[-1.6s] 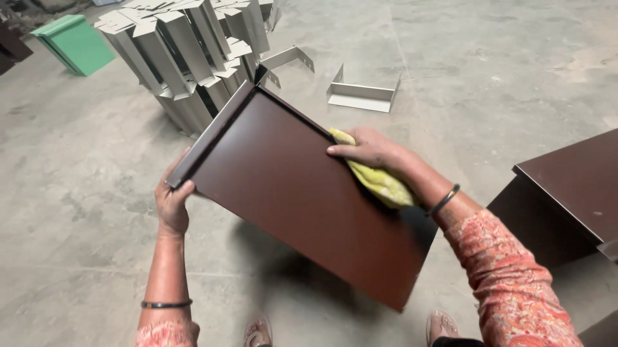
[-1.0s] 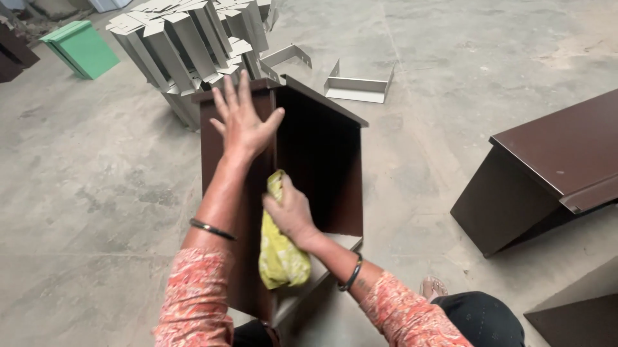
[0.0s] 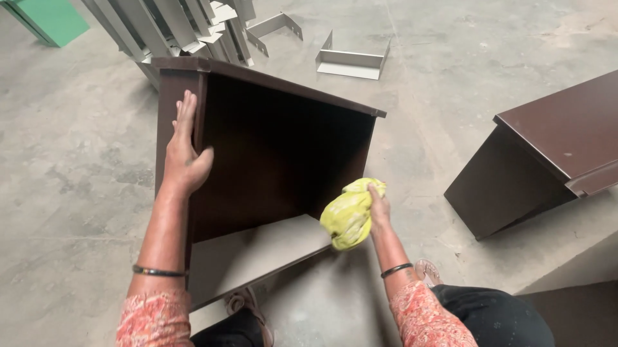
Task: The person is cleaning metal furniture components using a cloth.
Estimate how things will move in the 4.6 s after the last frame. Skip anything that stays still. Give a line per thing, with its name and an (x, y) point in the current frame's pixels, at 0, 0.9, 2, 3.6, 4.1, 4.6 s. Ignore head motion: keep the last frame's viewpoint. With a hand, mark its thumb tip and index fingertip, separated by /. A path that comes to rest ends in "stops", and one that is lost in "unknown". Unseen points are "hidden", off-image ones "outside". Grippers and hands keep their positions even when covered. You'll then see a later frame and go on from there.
dark brown metal drawer: (266, 164) (270, 164) (284, 139) (278, 141) (273, 144) (280, 139)
yellow cleaning cloth: (350, 214) (364, 204) (382, 150) (510, 128) (547, 156) (538, 145)
left hand: (201, 155)/(191, 94) (202, 148)/(211, 92) (186, 168)/(171, 157) (263, 128)/(240, 109) (261, 135)/(237, 114) (262, 133)/(237, 115)
right hand: (368, 185)/(362, 184) (370, 181)/(387, 181) (385, 120)/(392, 118) (542, 86)/(538, 86) (577, 118)/(582, 117) (526, 110)/(523, 105)

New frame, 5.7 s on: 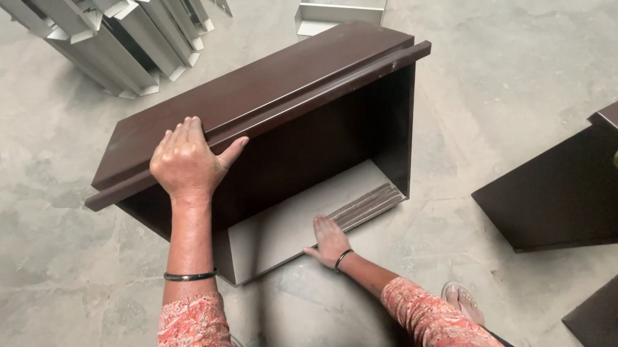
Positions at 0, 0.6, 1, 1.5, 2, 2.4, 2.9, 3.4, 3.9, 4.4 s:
dark brown metal drawer: (275, 149) (286, 138) (284, 132) (273, 138) (267, 139) (259, 143) (256, 142) (268, 139) (260, 141) (258, 148)
left hand: (250, 136)/(193, 122) (255, 132)/(202, 122) (263, 129)/(206, 117) (263, 130)/(203, 116) (258, 132)/(199, 118) (257, 136)/(198, 122) (261, 137)/(202, 122) (259, 140)/(202, 126) (257, 143)/(202, 129) (255, 143)/(198, 131)
right hand: (305, 246)/(319, 215) (356, 182)/(372, 161) (340, 184)/(358, 163) (283, 219)/(296, 193) (249, 237)/(258, 206) (237, 249)/(238, 218) (234, 269)/(226, 241) (254, 292)/(236, 269) (274, 292)/(262, 283) (330, 223)/(334, 196)

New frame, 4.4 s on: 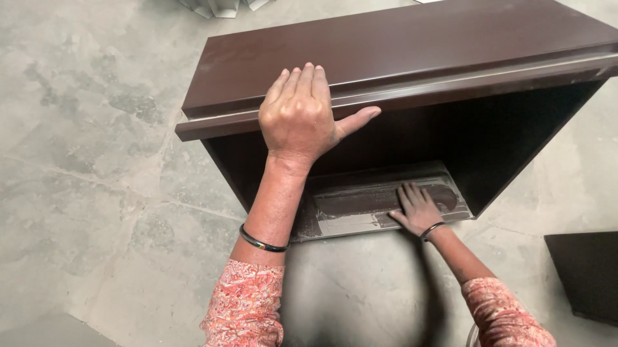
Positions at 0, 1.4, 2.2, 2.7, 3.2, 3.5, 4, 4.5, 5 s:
dark brown metal drawer: (381, 116) (388, 124) (386, 119) (373, 135) (385, 136) (385, 134) (381, 137) (393, 134) (396, 125)
yellow cleaning cloth: hidden hidden hidden outside outside outside outside (465, 228) (458, 193)
left hand: (382, 110)/(316, 73) (378, 103)/(318, 71) (380, 109)/(316, 68) (373, 109)/(313, 68) (373, 129)/(323, 88) (372, 130)/(322, 88) (375, 128)/(323, 85) (381, 111)/(324, 70) (383, 91)/(324, 61)
right hand: (384, 214)/(395, 187) (390, 205)/(412, 183) (273, 249)/(273, 238) (352, 281)/(348, 279) (606, 195)/outside outside outside (454, 218)/(443, 209) (434, 199)/(458, 181)

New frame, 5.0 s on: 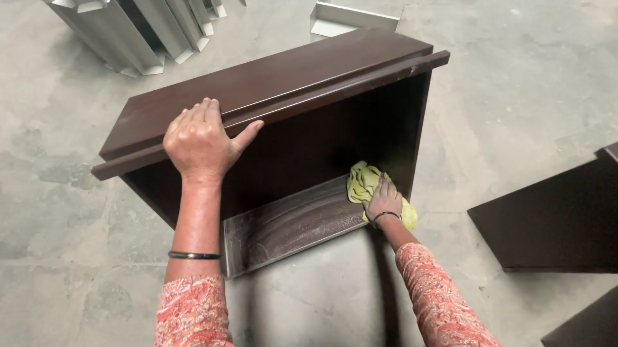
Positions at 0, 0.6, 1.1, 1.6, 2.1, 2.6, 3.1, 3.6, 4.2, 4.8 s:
dark brown metal drawer: (285, 145) (307, 103) (281, 109) (233, 116) (209, 114) (193, 124) (230, 131) (225, 133) (208, 121) (235, 160)
yellow cleaning cloth: (372, 191) (372, 173) (289, 222) (356, 186) (284, 220) (267, 223) (272, 257) (287, 226) (270, 222) (271, 260)
left hand: (265, 121)/(214, 106) (266, 116)/(218, 101) (263, 116)/(212, 103) (268, 116)/(216, 101) (276, 119)/(222, 102) (272, 118)/(216, 103) (268, 124)/(217, 106) (272, 122)/(221, 107) (278, 121)/(225, 103) (256, 111)/(207, 107)
right hand: (365, 201)/(381, 181) (367, 173)/(369, 160) (292, 217)/(282, 208) (341, 187)/(354, 176) (253, 216)/(272, 197) (235, 235)/(243, 217) (254, 283)/(247, 280) (268, 233)/(280, 222) (234, 236)/(243, 214) (243, 278)/(243, 275)

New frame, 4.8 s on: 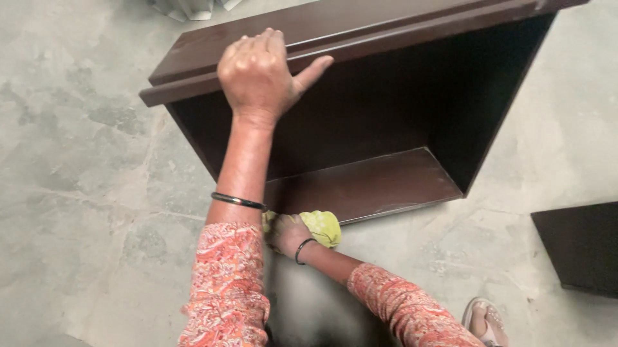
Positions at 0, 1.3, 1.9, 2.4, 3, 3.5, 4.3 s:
dark brown metal drawer: (348, 101) (358, 88) (363, 158) stops
yellow cleaning cloth: (311, 229) (413, 273) (410, 274) (382, 259) (384, 321) (394, 326) (405, 325)
left hand: (333, 57)/(275, 45) (348, 115)/(292, 64) (336, 205)/(308, 166) (353, 263)/(355, 257) (371, 288)/(366, 273) (263, 306)/(262, 298) (288, 281)/(298, 295)
right hand: (278, 243)/(278, 239) (406, 241)/(414, 229) (416, 235)/(418, 224) (417, 254)/(415, 241) (420, 308)/(425, 282) (544, 272)/(556, 259) (568, 253)/(582, 237)

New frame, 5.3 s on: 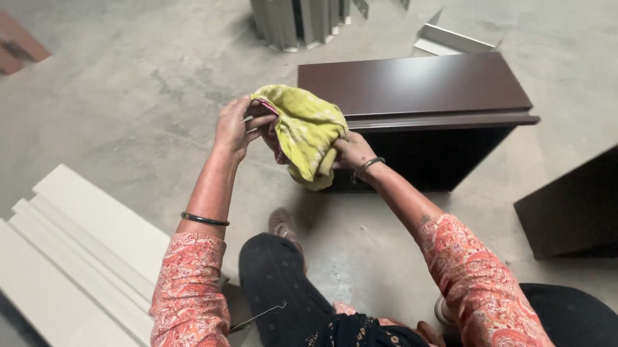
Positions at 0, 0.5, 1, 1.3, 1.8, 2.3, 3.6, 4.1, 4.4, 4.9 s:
yellow cleaning cloth: (301, 133) (188, 122) (71, 133) (60, 113) (112, 184) (114, 159) (393, 155) (418, 164) (384, 174) (386, 213)
left hand: (244, 96)/(254, 102) (150, 134)/(146, 138) outside/(1, 97) (23, 113)/(33, 119) (39, 134)/(28, 138) (27, 120)/(29, 129) (316, 146)/(318, 157) (366, 158)/(394, 160) (356, 159)/(371, 155) (371, 175)/(390, 181)
right hand: (332, 141)/(326, 141) (200, 91)/(201, 95) (287, 139)/(285, 142) (296, 150)/(293, 153) (303, 158)/(299, 160) (305, 163)/(302, 166) (452, 140)/(419, 122) (467, 178)/(440, 157) (437, 222)/(430, 204) (408, 201)/(391, 195)

